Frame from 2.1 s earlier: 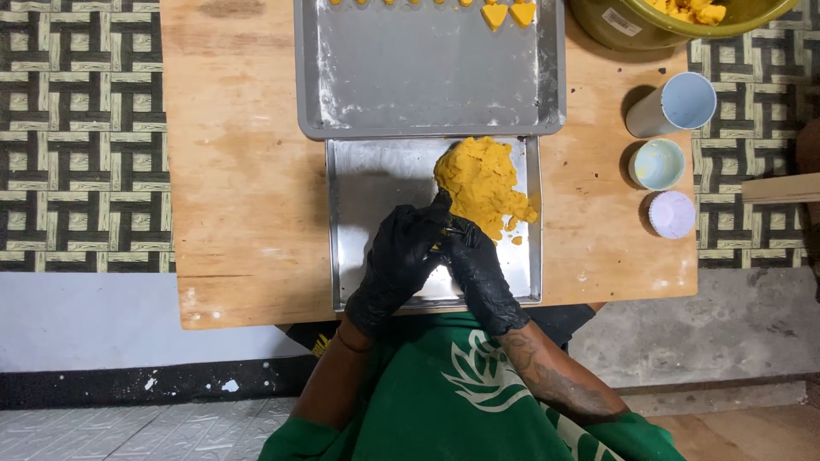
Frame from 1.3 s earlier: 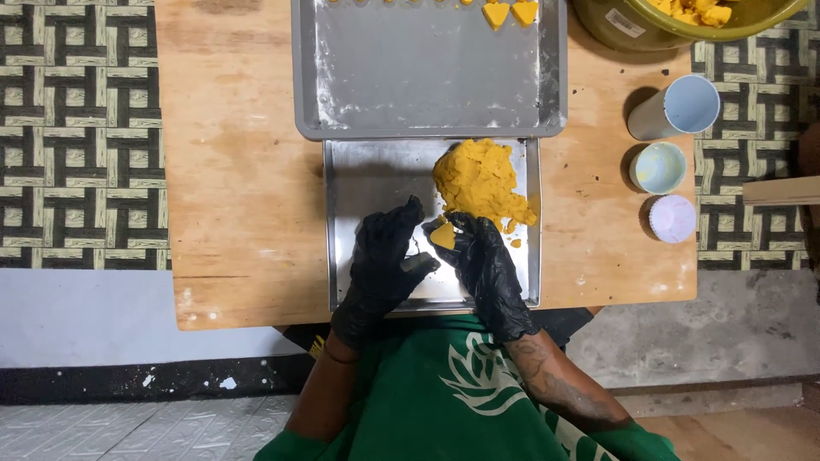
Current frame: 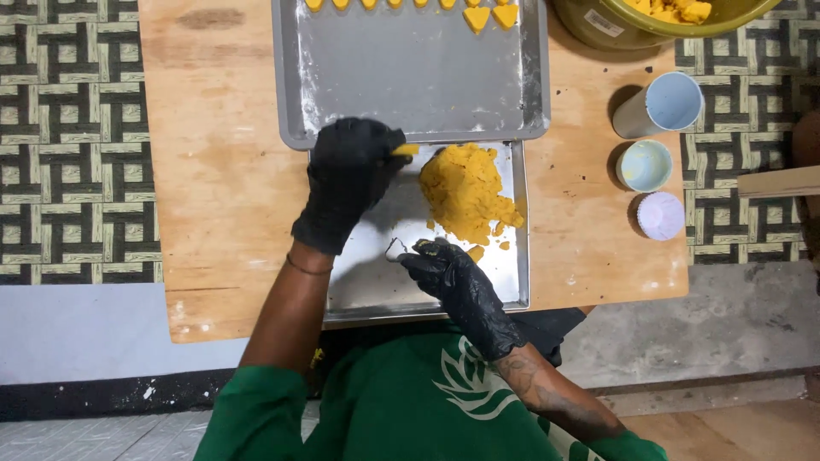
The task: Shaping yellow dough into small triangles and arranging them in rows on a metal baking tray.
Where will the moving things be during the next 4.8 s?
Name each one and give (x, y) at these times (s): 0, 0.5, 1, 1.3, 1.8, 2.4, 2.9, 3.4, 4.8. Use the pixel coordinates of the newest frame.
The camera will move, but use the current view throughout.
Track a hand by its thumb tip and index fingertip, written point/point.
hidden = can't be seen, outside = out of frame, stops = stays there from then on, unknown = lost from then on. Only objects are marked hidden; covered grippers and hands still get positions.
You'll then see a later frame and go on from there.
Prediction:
yellow dough triangle: (405, 150) (406, 61) (400, 69) (413, 61) (440, 40) (451, 28) (451, 27) (451, 20) (451, 20)
left hand: (412, 157)/(403, 139) (407, 70)/(394, 61) (397, 88)/(378, 77) (410, 74)/(396, 65) (440, 57)/(424, 48) (454, 42)/(437, 31) (455, 43)/(436, 31) (454, 67)/(439, 56) (408, 261)/(408, 226)
right hand: (445, 247)/(424, 246) (462, 249)/(433, 242) (453, 248)/(434, 242) (420, 268)/(411, 252) (424, 261)/(412, 254) (444, 245)/(418, 250) (447, 240)/(421, 245) (460, 234)/(447, 217) (476, 247)/(472, 231)

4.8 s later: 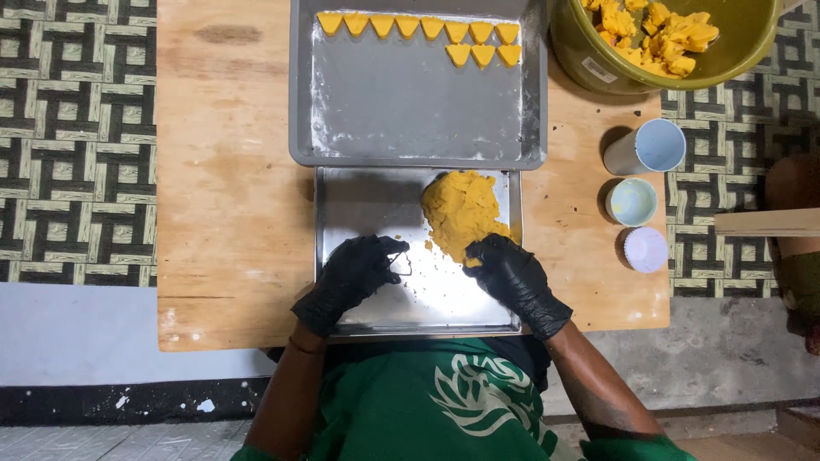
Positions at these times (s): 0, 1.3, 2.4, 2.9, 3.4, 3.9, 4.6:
small lump of yellow dough: (473, 261) (491, 245) (478, 279) (474, 282) (471, 276) (469, 271) hidden
left hand: (405, 280)/(407, 246) (406, 278)/(408, 244) (420, 336)/(413, 242) (423, 344)/(412, 255) (420, 307)/(381, 227) (407, 290)/(376, 222) (416, 278)/(414, 216)
right hand: (472, 269)/(469, 254) (496, 252)/(493, 231) (490, 252)/(461, 242) (471, 249)/(452, 239) (470, 251)/(450, 243) (483, 221)/(455, 227) (488, 223)/(484, 274)

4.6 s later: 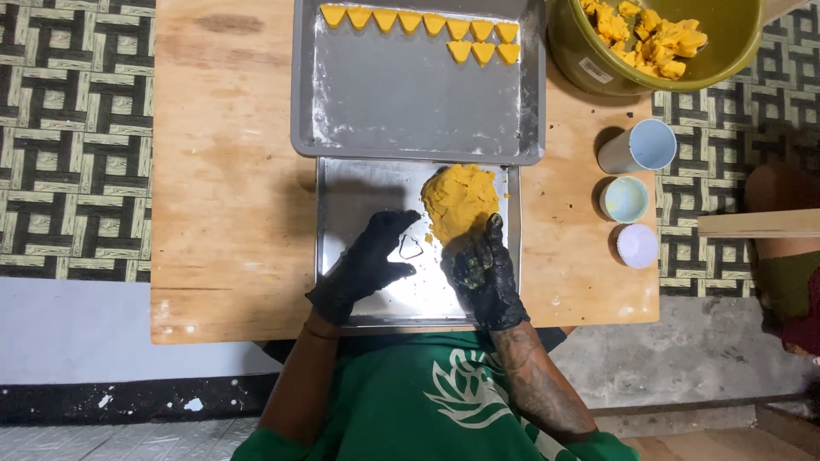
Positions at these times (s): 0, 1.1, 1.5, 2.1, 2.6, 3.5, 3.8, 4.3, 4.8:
small lump of yellow dough: hidden hidden (436, 263) (455, 273) (456, 263) (456, 268) (447, 252) (462, 262) (454, 271)
left hand: (417, 271)/(416, 209) (412, 257)/(415, 223) (416, 256)/(414, 227) (416, 259)/(417, 228) (415, 257)/(417, 227) (418, 254)/(416, 224) stops
right hand: (490, 217)/(486, 267) (496, 208)/(457, 217) (435, 238)/(426, 221) (463, 212)/(444, 229) (473, 226)/(458, 227) (454, 233)/(444, 232) (454, 233)/(447, 216) (471, 225)/(447, 224) (448, 233)/(448, 231)

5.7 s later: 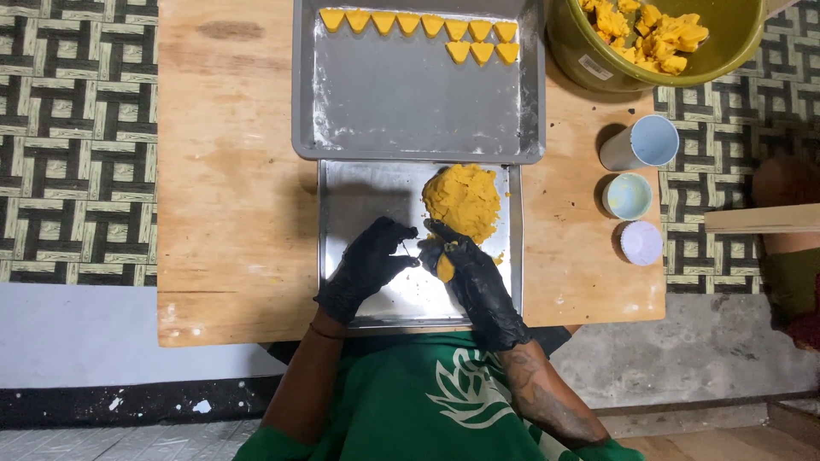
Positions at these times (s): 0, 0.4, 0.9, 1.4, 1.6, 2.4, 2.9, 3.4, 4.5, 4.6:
triangular metal cutter: (411, 247) (416, 252) (420, 258) (417, 257) (417, 257) (425, 253) (428, 254) (427, 257) stops
small lump of yellow dough: (445, 268) (451, 246) (450, 258) (447, 259) (444, 258) (460, 251) (456, 245) (451, 251) (442, 248) (441, 248)
left hand: (420, 261)/(416, 231) (418, 257)/(419, 237) (428, 272)/(427, 232) (433, 269)/(426, 243) (435, 270)/(426, 245) (427, 262)/(425, 242) (442, 270)/(438, 237) (431, 271)/(430, 245) (433, 274)/(424, 246) (431, 272)/(424, 245)
right hand: (446, 240)/(441, 232) (440, 238)/(441, 226) (435, 259)/(438, 242) (428, 254)/(431, 246) (428, 253)/(432, 245) (460, 229)/(462, 226) (456, 236)/(462, 228) (432, 247)/(437, 235) (433, 240)/(438, 229) (459, 237)/(461, 233)

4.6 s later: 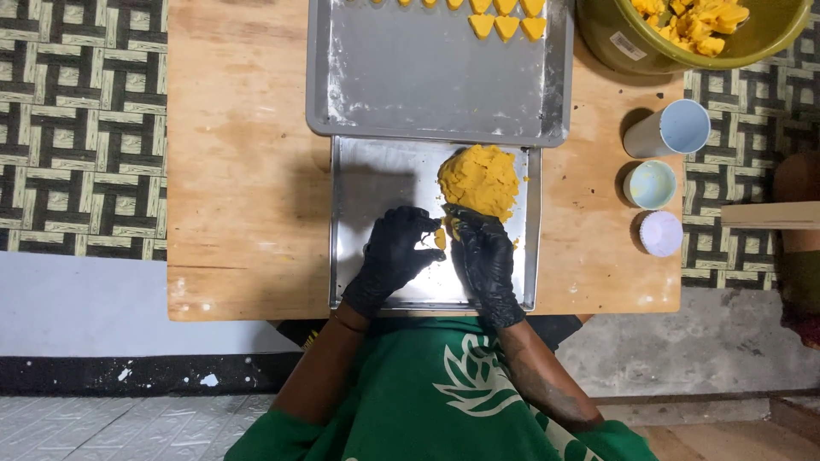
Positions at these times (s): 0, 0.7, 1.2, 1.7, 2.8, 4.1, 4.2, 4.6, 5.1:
triangular metal cutter: (434, 239) (440, 242) (439, 244) (437, 243) (446, 247) (452, 246) (453, 246) (449, 248) (450, 254)
small lump of yellow dough: (455, 229) (475, 231) hidden hidden (477, 240) (472, 236) (473, 236) (474, 246) (504, 237)
yellow dough triangle: (439, 238) (440, 241) (439, 241) (439, 243) (446, 246) (453, 249) (454, 249) (449, 248) (450, 254)
left hand: (443, 254)/(437, 226) (446, 264)/(442, 226) (452, 260)/(438, 226) (449, 258)/(438, 230) (450, 269)/(435, 245) (456, 242)/(449, 232) (455, 241)/(447, 232) (443, 256)/(455, 231) (451, 264)/(445, 247)
right hand: (474, 218)/(477, 214) (463, 229)/(471, 213) (450, 235)/(450, 230) (445, 235)/(445, 229) (466, 238)/(473, 223) (465, 236)/(475, 227) (467, 236)/(478, 228) (477, 227)/(481, 215) (468, 267)/(463, 258)

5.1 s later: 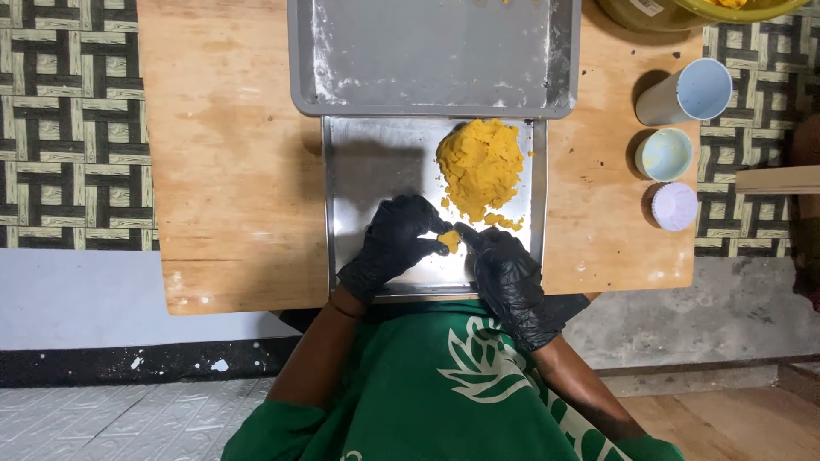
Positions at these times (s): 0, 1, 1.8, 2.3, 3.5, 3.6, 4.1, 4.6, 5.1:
left hand: (452, 250)/(445, 233) (451, 255)/(438, 238) (447, 253)/(434, 239) (443, 247)/(434, 238) (441, 243)/(431, 235) (440, 244)/(431, 235) (440, 243)/(429, 235) (434, 229)/(424, 226) (434, 229)/(432, 226)
right hand: (469, 253)/(464, 243) (458, 240)/(460, 229) (465, 237)/(470, 215) (434, 304)/(445, 231) (435, 295)/(444, 224) (436, 297)/(443, 226) (435, 292)/(440, 230) (431, 286)/(435, 226) (480, 249)/(476, 231)

